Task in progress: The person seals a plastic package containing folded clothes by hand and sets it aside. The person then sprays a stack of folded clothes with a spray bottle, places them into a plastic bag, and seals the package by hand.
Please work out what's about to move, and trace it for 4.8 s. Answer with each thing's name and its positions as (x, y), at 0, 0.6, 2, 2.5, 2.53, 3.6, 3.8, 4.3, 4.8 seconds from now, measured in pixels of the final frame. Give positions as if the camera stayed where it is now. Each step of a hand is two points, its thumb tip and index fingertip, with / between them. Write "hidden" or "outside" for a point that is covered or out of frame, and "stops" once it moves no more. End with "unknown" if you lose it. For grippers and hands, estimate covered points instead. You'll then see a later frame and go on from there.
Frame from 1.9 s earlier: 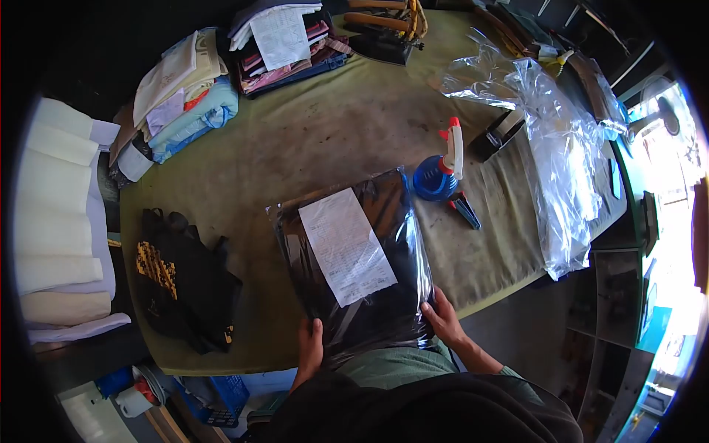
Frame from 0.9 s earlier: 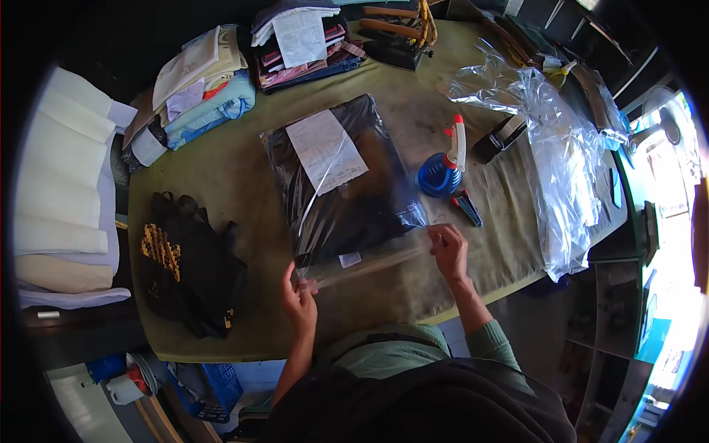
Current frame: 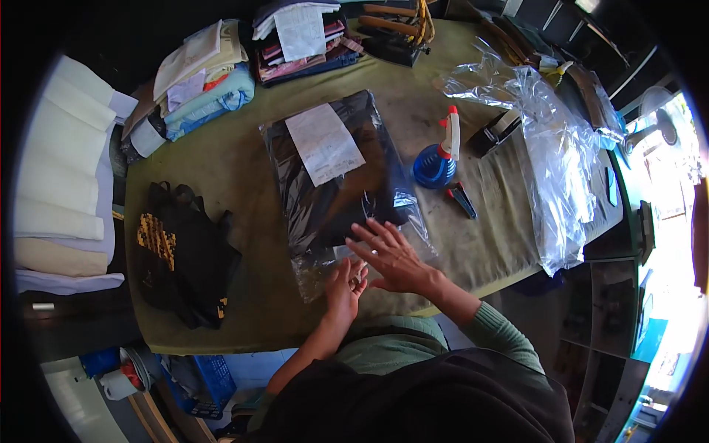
left hand: (344, 262)/(350, 260) (378, 273)/(371, 249) (377, 256)/(370, 254) (354, 232)/(350, 224) (344, 219)/(341, 211) (320, 157)/(324, 146) unknown
right hand: (375, 271)/(352, 244) (373, 251)/(365, 244) (356, 255)/(351, 229) (348, 181)/(349, 175) (348, 181)/(349, 175) (340, 183)/(338, 185) stops

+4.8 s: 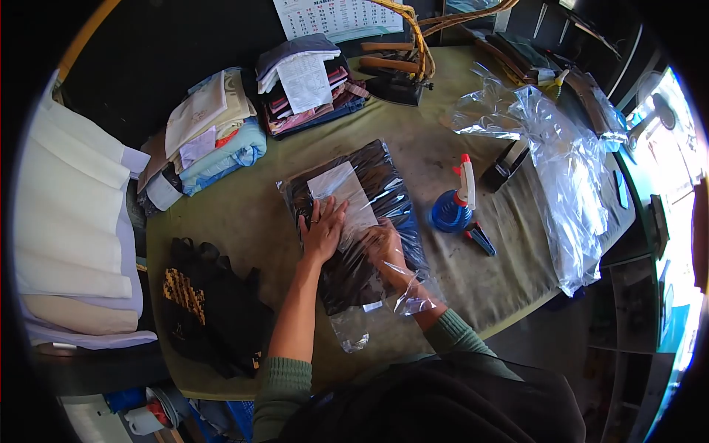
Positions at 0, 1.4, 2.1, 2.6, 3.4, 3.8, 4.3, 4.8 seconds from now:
right hand: (364, 240)/(364, 238) (361, 228)/(372, 225) (364, 219)/(373, 216) (391, 262)/(390, 247) (429, 277)/(442, 243) (452, 292)/(459, 260) (403, 298)/(395, 296) (408, 295)/(404, 294)

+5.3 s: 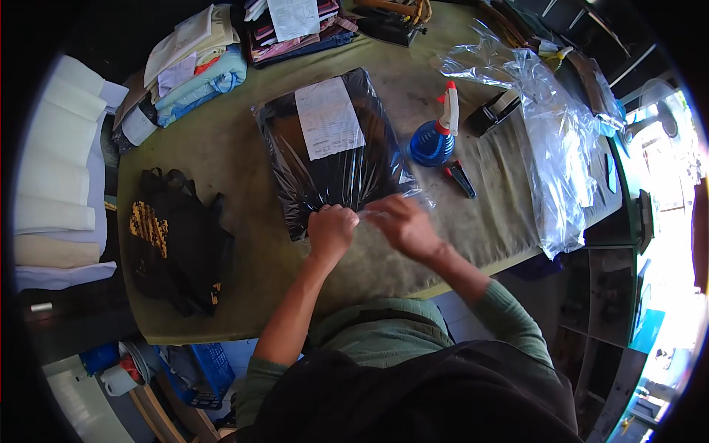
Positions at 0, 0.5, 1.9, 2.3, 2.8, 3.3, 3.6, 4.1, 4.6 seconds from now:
clear plastic package of dark folded clothes with paper slip: (335, 150) (332, 149) (332, 150) (332, 149) (332, 149) (331, 136) stops
left hand: (354, 221)/(350, 218) (352, 218)/(350, 216) (355, 220)/(351, 217) (350, 219)/(349, 217) (355, 222)/(353, 218) (340, 193)/(337, 195) (344, 199)/(341, 195) (345, 203)/(346, 201) (346, 205)/(345, 204)
right hand: (382, 223)/(371, 217) (368, 219)/(365, 216) (379, 211)/(373, 205) (371, 221)/(369, 219) (374, 213)/(368, 211) (357, 199)/(354, 196) (356, 200)/(354, 197) (371, 213)/(365, 205) (445, 174)/(459, 160)

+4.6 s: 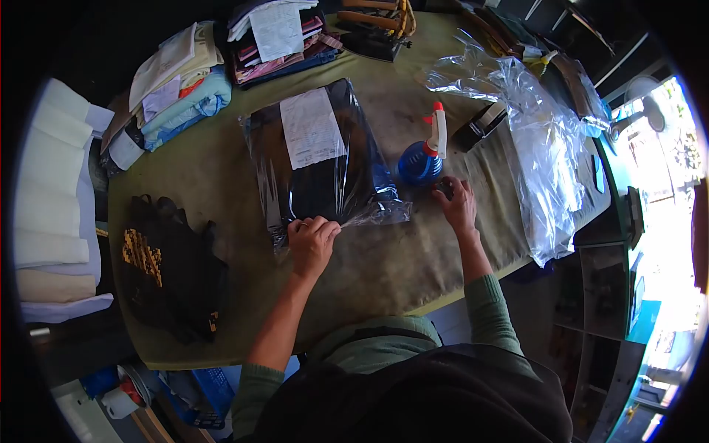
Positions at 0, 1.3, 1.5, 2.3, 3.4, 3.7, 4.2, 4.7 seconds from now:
blue and red stapler: (448, 190) (343, 243) (343, 244) (349, 246) (347, 236) (345, 237) (381, 271) (381, 271)
left hand: (337, 230)/(336, 231) (329, 234)/(330, 233) (330, 236)/(330, 232) (334, 235)/(334, 233) (285, 258)/(281, 258) (281, 255)/(282, 259) (285, 257)/(287, 258) (290, 264)/(290, 266)
right hand: (434, 193)/(447, 178) (337, 218)/(339, 240) (338, 220)/(338, 238) (344, 241)/(347, 228) (347, 231)/(345, 222) (347, 231)/(345, 222) (372, 262)/(364, 241) (295, 261)/(291, 267)

